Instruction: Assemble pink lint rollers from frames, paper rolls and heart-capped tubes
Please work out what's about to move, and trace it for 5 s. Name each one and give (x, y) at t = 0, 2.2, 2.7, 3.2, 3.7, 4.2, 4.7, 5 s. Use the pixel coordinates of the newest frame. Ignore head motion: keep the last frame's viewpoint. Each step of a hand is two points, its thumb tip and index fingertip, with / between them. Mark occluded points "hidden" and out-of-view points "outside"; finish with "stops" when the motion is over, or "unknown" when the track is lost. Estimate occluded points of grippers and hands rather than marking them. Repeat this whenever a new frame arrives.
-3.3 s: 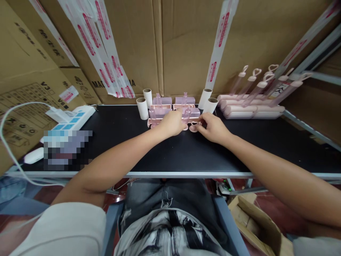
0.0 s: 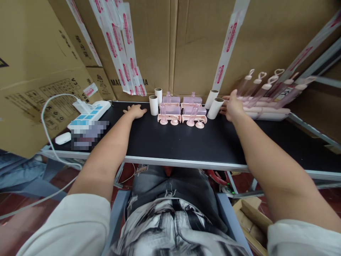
left hand: (148, 110)/(140, 106) (134, 94)/(124, 91) (112, 76)/(124, 88) (148, 80)/(139, 60) (166, 96)/(165, 88) (160, 91)/(162, 87) (153, 103)/(154, 95) (154, 104)/(152, 91)
right hand: (237, 86)/(223, 98) (245, 85)/(264, 72) (246, 81)/(258, 87) (224, 91)/(237, 66) (210, 95)/(214, 83) (212, 95)/(212, 91) (206, 99)/(204, 100) (204, 100)/(202, 101)

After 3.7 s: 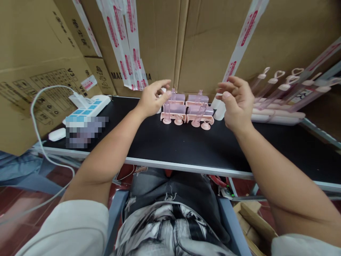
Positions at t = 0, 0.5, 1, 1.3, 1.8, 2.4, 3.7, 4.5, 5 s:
translucent pink handle tube: (167, 110) (167, 110) (167, 110) (167, 110) (167, 110) (167, 111) (182, 101) (185, 110) (188, 109)
left hand: (171, 93)/(171, 83) (165, 87)/(167, 82) (156, 100)/(157, 91) (157, 101)/(155, 86) (156, 102)/(154, 85) (173, 103)/(168, 98) (173, 88)/(168, 94) (183, 114)/(182, 110) (187, 111)/(183, 110)
right hand: (223, 93)/(228, 80) (227, 93)/(225, 89) (218, 98)/(215, 99) (216, 99)/(214, 100) (213, 101)/(212, 102) (181, 129)/(175, 122) (198, 111)/(202, 111) (194, 114)/(189, 109) (195, 111)/(192, 107)

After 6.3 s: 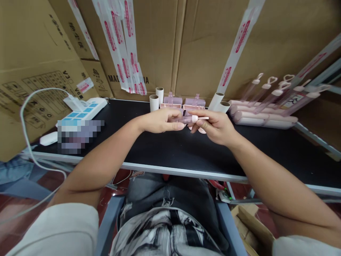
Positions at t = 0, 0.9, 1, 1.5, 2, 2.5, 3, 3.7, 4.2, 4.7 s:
translucent pink handle tube: (184, 119) (181, 125) (179, 128) (173, 141) stops
pink heart-shaped cap: (198, 119) (193, 125) (190, 129) hidden hidden hidden (191, 139) stops
white paper roll: (154, 102) (154, 102) (154, 102) (154, 102) (153, 108) (154, 99) (193, 113) (208, 106) (200, 110) (185, 118)
pink round end plug: (176, 126) (176, 126) (176, 126) (176, 126) (176, 126) (176, 126) (176, 126) (178, 114) (176, 107) (169, 118)
left hand: (189, 127)/(177, 128) (183, 131)/(184, 124) (184, 133)/(183, 127) (159, 98)/(160, 99) (155, 101)/(156, 98) (159, 92)/(155, 91) (182, 113)/(182, 112) (177, 118)/(174, 118) (173, 110)/(174, 105) (178, 92)/(180, 112)
right hand: (195, 121)/(187, 115) (188, 122)/(190, 133) (184, 129)/(186, 132) (183, 141)/(183, 142) (178, 144)/(175, 135) (172, 139)/(171, 127) (194, 116)/(206, 92) (209, 112)/(225, 84) (200, 118)/(213, 99) (188, 129)/(200, 111)

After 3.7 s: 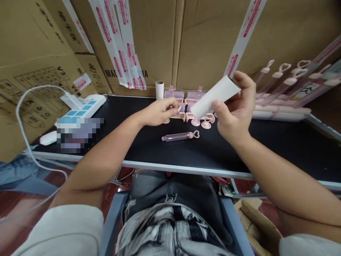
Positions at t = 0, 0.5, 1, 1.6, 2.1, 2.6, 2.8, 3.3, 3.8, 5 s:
white paper roll: (215, 97) (206, 103) (190, 113) (186, 115) (182, 117) (165, 87) (156, 83) (159, 89) (159, 86) (177, 95)
pink round end plug: (166, 121) (166, 121) (166, 121) (166, 121) (166, 121) (166, 121) (166, 121) (168, 124) (179, 108) (195, 94)
pink round end plug: (179, 109) (177, 102) (170, 114) (168, 117) hidden hidden hidden hidden hidden hidden
left hand: (179, 113)/(175, 114) (174, 105)/(175, 99) (179, 85)/(182, 106) (174, 83)/(179, 105) (174, 83)/(178, 102) (157, 69)/(164, 83) (142, 65)/(154, 79) (145, 66)/(158, 83) (141, 68)/(156, 85) (162, 80)/(173, 88)
right hand: (213, 105)/(232, 72) (203, 112)/(218, 91) (190, 124)/(203, 105) (187, 127)/(197, 108) (183, 127)/(189, 111) (176, 112)/(176, 102) (169, 121)/(166, 124) (168, 125)/(170, 126) (177, 110)/(180, 108) (188, 92)/(177, 89)

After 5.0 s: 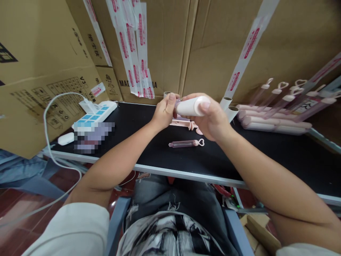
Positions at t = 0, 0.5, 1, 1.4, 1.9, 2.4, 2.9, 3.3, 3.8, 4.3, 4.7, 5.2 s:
white paper roll: (190, 107) (223, 101) (229, 108) (205, 115) (199, 119) (200, 122) (194, 131) (195, 130) (196, 131) (192, 131) (191, 131) (179, 110)
pink round end plug: (202, 106) (244, 101) (255, 107) (223, 107) (213, 111) hidden hidden hidden hidden hidden hidden hidden
pink roller frame: (180, 123) (181, 124) (181, 121) (189, 100) (191, 106) (193, 107) (193, 115) (198, 113) (201, 113) (200, 113) (206, 114) (197, 113)
left hand: (173, 92)/(181, 99) (175, 123)/(173, 121) (176, 126)/(169, 125) (186, 99)/(184, 104) (189, 103)/(189, 107) (193, 108)/(194, 98) (200, 121)/(202, 112) (202, 113)/(197, 110) (200, 119)/(199, 111) (199, 114)/(197, 110) (195, 107)/(199, 110) (192, 108)/(193, 113)
right hand: (198, 105)/(187, 101) (239, 101)/(218, 94) (254, 103)/(218, 98) (228, 98)/(193, 113) (219, 106)/(187, 115) (215, 103)/(186, 114) (201, 113)/(179, 120) (201, 110)/(180, 117) (202, 110)/(183, 119) (204, 106)/(178, 119) (207, 105)/(176, 120) (195, 115)/(184, 119)

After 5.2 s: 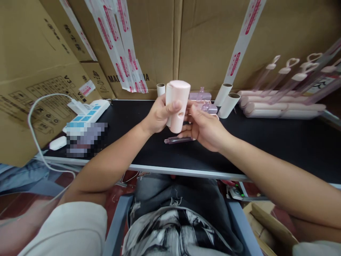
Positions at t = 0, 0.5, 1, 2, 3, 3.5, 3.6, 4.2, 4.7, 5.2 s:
translucent pink handle tube: (177, 140) (173, 127) (182, 114) (187, 116) (190, 105) (189, 108) (189, 108) (192, 108) (191, 116) (118, 74)
white paper roll: (169, 103) (156, 96) (159, 100) (168, 105) (175, 89) (174, 94) (173, 95) (184, 89) (172, 90) (127, 98)
pink roller frame: (179, 106) (165, 98) (169, 102) (176, 109) (185, 94) (183, 100) (183, 100) (189, 94) (176, 89) (128, 92)
translucent purple roller cover: hidden (177, 112) hidden hidden hidden (167, 91) (167, 92) (182, 86) (170, 90) (127, 100)
left hand: (181, 99)/(186, 105) (166, 81)/(167, 95) (170, 86)/(172, 100) (183, 103)/(179, 103) unknown
right hand: (188, 107)/(177, 113) (178, 132)/(175, 131) (185, 120)/(183, 117) (186, 122)/(185, 115) (192, 112)/(190, 105) (192, 114)/(189, 107) (191, 114)/(189, 107) (192, 115)/(191, 107) (189, 120)/(187, 114) (189, 119)/(188, 101)

